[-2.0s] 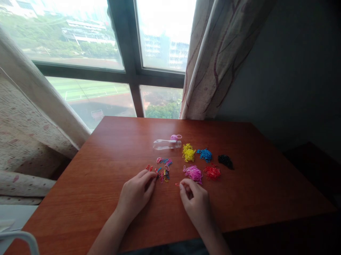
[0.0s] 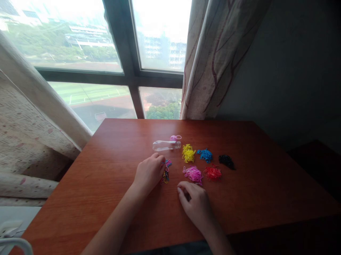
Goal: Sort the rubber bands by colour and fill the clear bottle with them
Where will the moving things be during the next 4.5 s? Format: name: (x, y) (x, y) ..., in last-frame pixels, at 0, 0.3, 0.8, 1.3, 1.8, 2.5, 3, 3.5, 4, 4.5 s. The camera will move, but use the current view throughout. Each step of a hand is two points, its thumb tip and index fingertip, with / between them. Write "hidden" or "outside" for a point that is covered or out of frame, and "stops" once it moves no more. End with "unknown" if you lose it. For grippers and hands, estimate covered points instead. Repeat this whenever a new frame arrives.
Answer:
blue rubber band: (165, 161) (181, 155) (207, 147) hidden hidden hidden hidden hidden hidden hidden
left hand: (164, 164)/(163, 165) (165, 163)/(164, 165) (203, 151)/(202, 151) (190, 155)/(191, 156) (156, 177)/(157, 177) (155, 182)/(158, 181) (155, 182)/(158, 181) (155, 181)/(158, 180) (155, 181)/(157, 180) (154, 181)/(155, 181)
right hand: (181, 189)/(178, 190) (181, 190)/(177, 192) (181, 190)/(178, 194) (181, 190)/(177, 192) (180, 190)/(176, 192) (170, 183)/(168, 186) (171, 185)/(168, 187) (171, 181)/(168, 179) (172, 182)/(169, 181) (172, 183)/(168, 183)

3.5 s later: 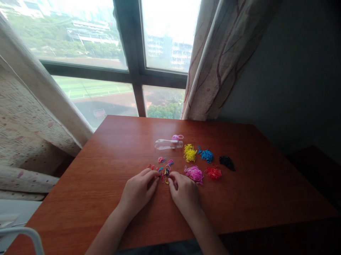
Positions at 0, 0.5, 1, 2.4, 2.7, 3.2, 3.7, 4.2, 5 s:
black rubber band: hidden hidden hidden (166, 180) (167, 179) (169, 177) (168, 178) (169, 176) (236, 162)
right hand: (172, 180)/(169, 178) (173, 181)/(170, 180) (173, 181)/(169, 181) (171, 183)/(167, 180) (172, 181)/(169, 180) (174, 180)/(170, 179) (173, 180)/(169, 179) (173, 180)/(170, 179) (240, 164)/(240, 165)

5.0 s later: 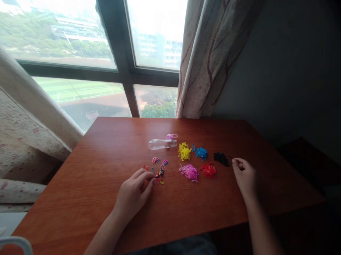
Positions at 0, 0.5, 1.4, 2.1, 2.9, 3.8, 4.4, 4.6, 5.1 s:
yellow rubber band: (161, 183) (161, 183) (161, 183) (162, 182) (184, 150) hidden hidden hidden hidden
pink rubber band: hidden hidden hidden hidden hidden (154, 182) (155, 184) (158, 184) (171, 186)
left hand: (152, 180)/(154, 180) (152, 180)/(154, 181) (151, 179)/(151, 180) (159, 184)/(161, 184) (181, 152)/(182, 154) (150, 177)/(153, 177) (148, 183)/(151, 184) (152, 186)/(156, 187) (154, 185)/(159, 186)
right hand: (234, 160)/(234, 160) (228, 163)/(228, 163) (175, 188)/(171, 189) (174, 187)/(169, 189) (174, 187)/(169, 189) (174, 188)/(169, 190) (174, 188)/(170, 190) (172, 190)/(169, 189) (177, 188)/(172, 188)

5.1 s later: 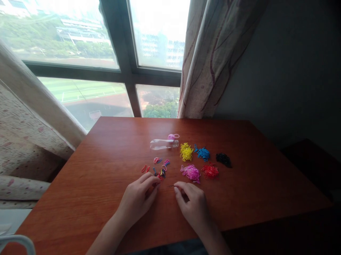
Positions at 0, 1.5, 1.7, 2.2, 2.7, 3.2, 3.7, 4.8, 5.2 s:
red rubber band: hidden (159, 178) (159, 178) (159, 178) (159, 179) (160, 178) (207, 167) hidden hidden
left hand: (156, 185)/(161, 186) (152, 180)/(154, 176) (152, 179)/(154, 177) (156, 181)/(159, 177) (156, 181)/(160, 180) (155, 184)/(158, 184) (201, 172)/(205, 170) (146, 168)/(145, 167) (155, 179)/(153, 182)
right hand: (178, 189)/(174, 188) (190, 184)/(185, 185) (182, 187)/(176, 187) (180, 189)/(174, 189) (179, 188)/(174, 189) (179, 189)/(174, 189) (182, 192)/(178, 195) (179, 189)/(174, 189) (179, 189)/(174, 189)

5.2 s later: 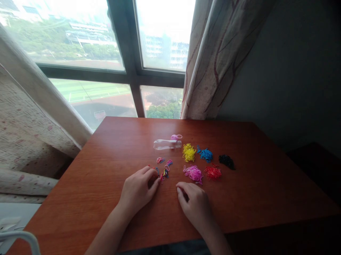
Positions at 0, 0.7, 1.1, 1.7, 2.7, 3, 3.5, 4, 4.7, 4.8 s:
light pink rubber band: (167, 167) (167, 167) (167, 167) (166, 167) (176, 167) (193, 169) hidden hidden hidden hidden
left hand: (158, 178)/(156, 181) (157, 182)/(159, 182) (157, 182)/(161, 183) (163, 168)/(166, 167) (172, 165)/(172, 167) (191, 171)/(193, 170) (161, 171)/(163, 172) (155, 175)/(156, 177) stops
right hand: (181, 189)/(176, 189) (181, 189)/(176, 189) (181, 189)/(176, 189) (181, 188)/(176, 188) (181, 189)/(175, 190) (182, 189)/(179, 194) (181, 189)/(176, 190) (160, 189)/(165, 188) (171, 190)/(168, 194) (171, 192)/(169, 196)

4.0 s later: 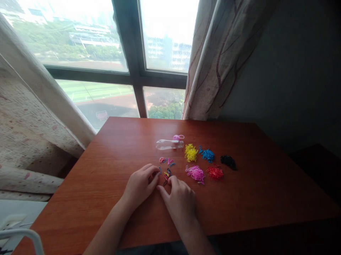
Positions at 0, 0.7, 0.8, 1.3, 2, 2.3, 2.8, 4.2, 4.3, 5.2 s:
black rubber band: (166, 183) (167, 187) (169, 188) (232, 164) hidden hidden hidden hidden hidden hidden
light pink rubber band: hidden hidden hidden hidden hidden hidden hidden (163, 171) (165, 171) (198, 168)
left hand: (158, 174)/(159, 176) (157, 176)/(160, 177) (157, 176)/(160, 177) (159, 175)/(161, 178) (158, 176)/(161, 178) (158, 176)/(160, 178) (164, 183)/(164, 182) (158, 173)/(159, 175) (161, 174)/(163, 175) (199, 170)/(200, 169)
right hand: (162, 188)/(168, 187) (173, 189)/(170, 193) (174, 191)/(172, 195) (236, 164)/(237, 167) (223, 170)/(221, 171) (189, 186)/(186, 190) (182, 187)/(179, 190) stops

